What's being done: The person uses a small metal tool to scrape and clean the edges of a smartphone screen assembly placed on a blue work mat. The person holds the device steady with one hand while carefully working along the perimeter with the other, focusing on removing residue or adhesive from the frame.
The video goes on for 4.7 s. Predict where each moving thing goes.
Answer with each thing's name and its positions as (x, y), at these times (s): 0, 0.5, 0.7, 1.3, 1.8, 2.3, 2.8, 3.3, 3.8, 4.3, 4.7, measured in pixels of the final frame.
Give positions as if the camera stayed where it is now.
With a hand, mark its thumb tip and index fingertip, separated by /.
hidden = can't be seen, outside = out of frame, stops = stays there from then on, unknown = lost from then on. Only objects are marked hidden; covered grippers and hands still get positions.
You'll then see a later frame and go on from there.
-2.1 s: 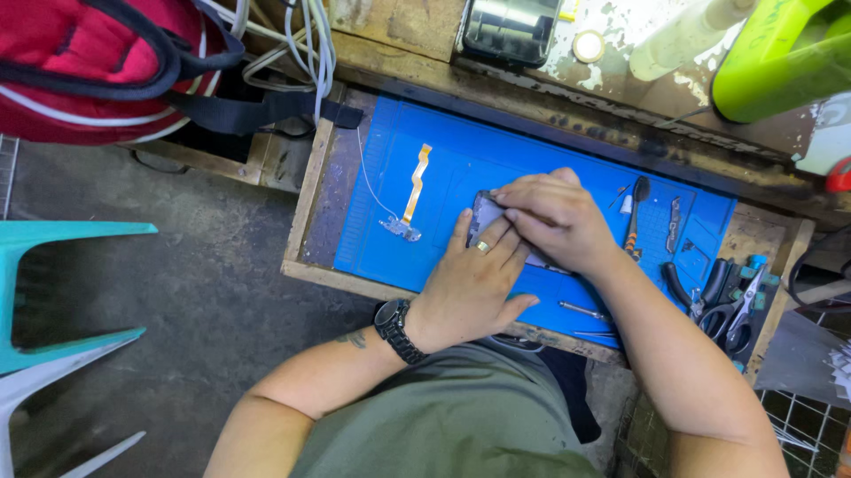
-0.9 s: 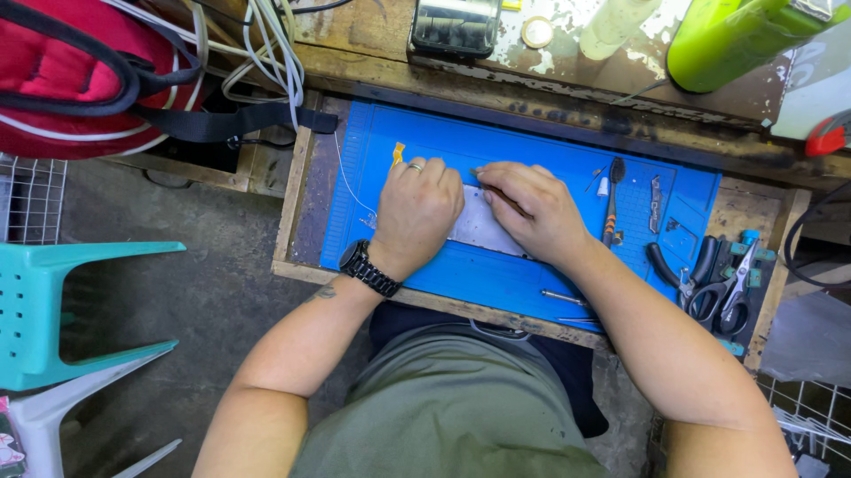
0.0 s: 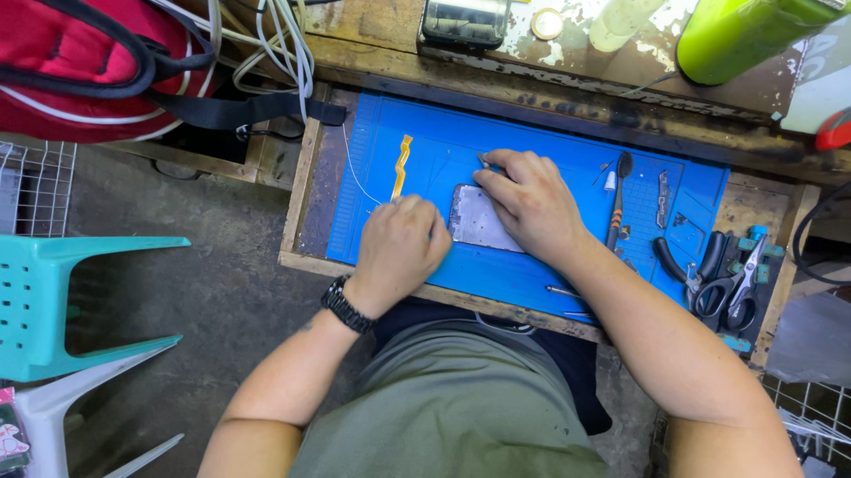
small scraper knife with copper-brown handle: (503, 179) (496, 209) (499, 211) (494, 205) (496, 204) (491, 203) (498, 209) (512, 201) stops
left hand: (442, 220)/(428, 229) (419, 335)/(418, 313) (436, 255)/(432, 239) (454, 250)/(455, 217) (454, 249)/(453, 214) (454, 250)/(454, 215) (449, 212)/(450, 195) (457, 197)/(448, 199) (457, 195)/(448, 196) (462, 193)/(450, 194) (462, 189)/(449, 190)
right hand: (491, 195)/(478, 177) (486, 214)/(475, 197) (487, 215)/(476, 201) (486, 218)/(473, 199) (486, 216)/(475, 200) (479, 215)/(468, 197) (486, 208)/(479, 196) (497, 197)/(492, 183) (496, 200)/(491, 186) stops

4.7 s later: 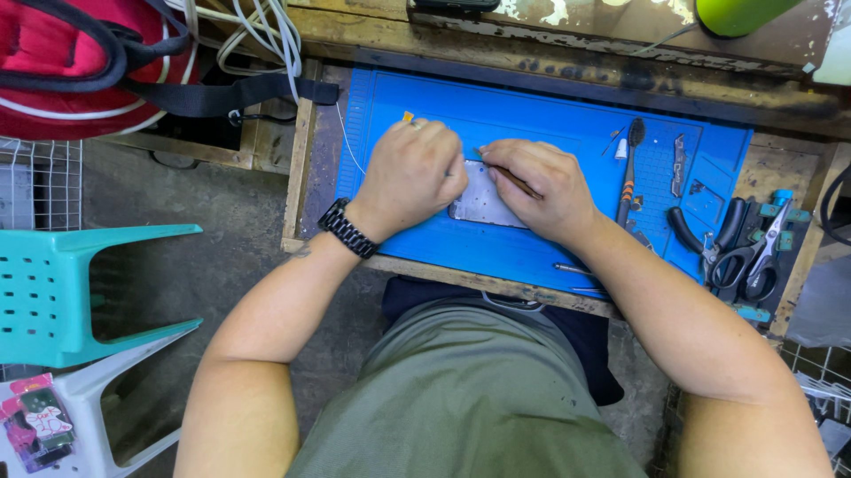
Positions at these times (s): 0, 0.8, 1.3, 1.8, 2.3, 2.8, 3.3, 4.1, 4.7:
smartphone screen frame with silver plate: (508, 197) (505, 195) (505, 199) (511, 196) (526, 198) stops
small scraper knife with copper-brown handle: (509, 174) (497, 181) (492, 180) (519, 161) (520, 175) (511, 186) stops
left hand: (459, 159)/(445, 160) (453, 227)/(445, 191) (454, 226)/(446, 195) (456, 227)/(448, 200) (467, 230)/(457, 203) stops
right hand: (493, 173)/(488, 159) (487, 187)/(476, 173) (482, 186)/(471, 172) (494, 164)/(490, 149) (497, 173)/(494, 165) (488, 182)/(485, 175) (490, 184)/(485, 177) (492, 186)/(484, 177) (495, 189)/(486, 182)

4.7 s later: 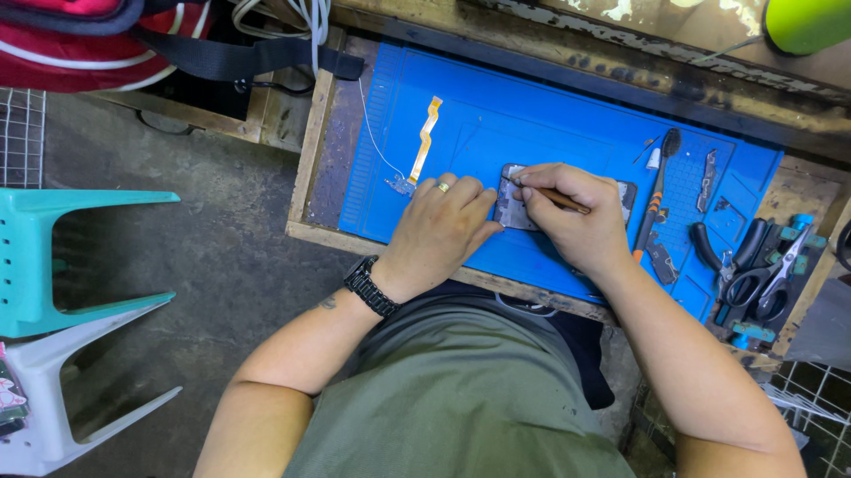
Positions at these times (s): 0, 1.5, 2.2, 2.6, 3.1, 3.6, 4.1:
smartphone screen frame with silver plate: (564, 203) (569, 202) (569, 202) (569, 202) (556, 202) (529, 235) (534, 248)
small scraper knife with copper-brown handle: (551, 194) (565, 181) (597, 174) (723, 185) (720, 246) (617, 237) (560, 234)
left hand: (498, 231)/(493, 201) (473, 183)/(468, 189) (406, 306)/(402, 295) (497, 260)/(502, 232) (541, 243)/(566, 185) (532, 285)/(520, 222) (528, 276)/(531, 234)
right hand: (529, 192)/(521, 183) (538, 176)/(535, 166) (578, 168)/(571, 156) (701, 174)/(706, 161) (702, 230)/(709, 214) (597, 227)/(603, 207) (551, 230)/(559, 213)

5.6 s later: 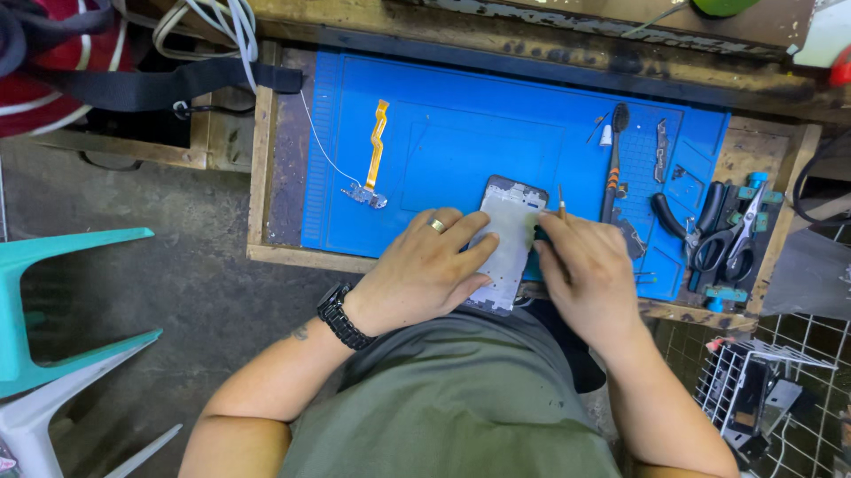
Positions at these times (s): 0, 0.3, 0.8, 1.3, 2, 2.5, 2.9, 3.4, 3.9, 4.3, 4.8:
smartphone screen frame with silver plate: (501, 244) (494, 226) (497, 245) stops
small scraper knife with copper-brown handle: (564, 226) (532, 201) (604, 322) (569, 339) (571, 339) (573, 331) stops
left hand: (483, 284)/(494, 240) (490, 283)/(492, 234) (501, 285)/(498, 223) stops
right hand: (540, 249)/(544, 218) (529, 230)/(512, 192) (589, 303)/(597, 288) (555, 325)/(562, 314) (558, 324)/(565, 313) (556, 330)/(559, 313) (554, 332)/(556, 314) (553, 332)/(555, 311) (560, 335)/(554, 308) (563, 337)/(555, 308) (564, 341)/(554, 311)

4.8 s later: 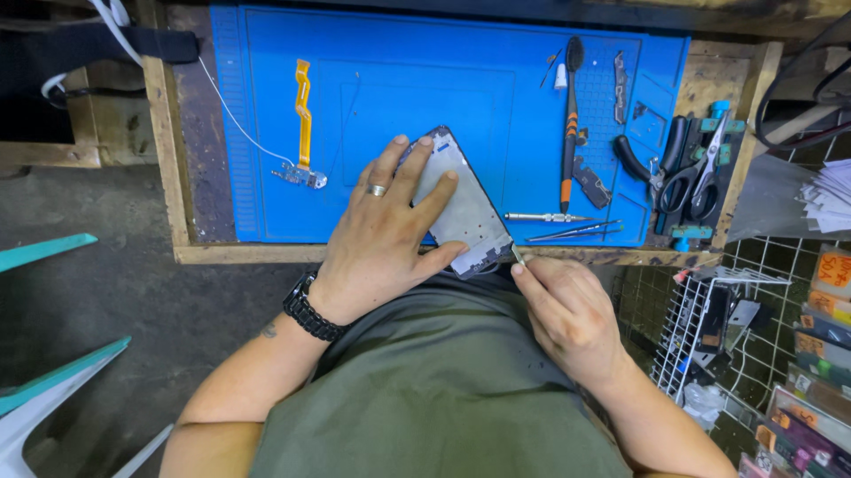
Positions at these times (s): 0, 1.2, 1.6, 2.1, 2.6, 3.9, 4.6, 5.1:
small scraper knife with copper-brown handle: (535, 280) (533, 276) (533, 272) (530, 268) (532, 290) (525, 277) (529, 247) (601, 273)
right hand: (530, 293)/(517, 264) (529, 291)/(512, 259) (528, 294)/(512, 259) (525, 287)/(511, 255) (519, 272)/(521, 259) (514, 267)/(514, 252) (503, 244)/(515, 224) (579, 260)/(587, 249)

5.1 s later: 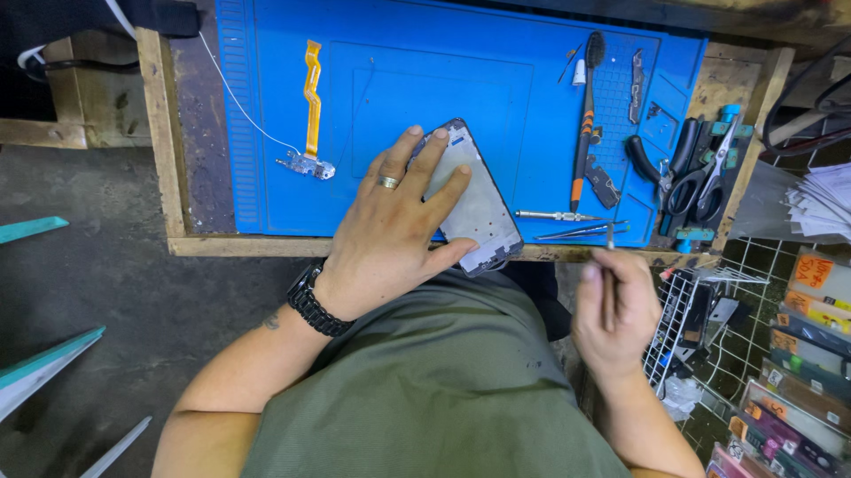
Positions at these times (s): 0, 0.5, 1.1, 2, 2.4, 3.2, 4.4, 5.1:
small scraper knife with copper-brown handle: (609, 278) (547, 298) (539, 283) (535, 273) (538, 274) (537, 273) (535, 277) (535, 270)
right hand: (588, 264)/(596, 254) (534, 280)/(538, 266) (528, 283)/(527, 263) (526, 283)/(519, 257) (529, 285)/(522, 259) (531, 287)/(522, 258) (530, 286)/(520, 259) (532, 277)/(519, 251)

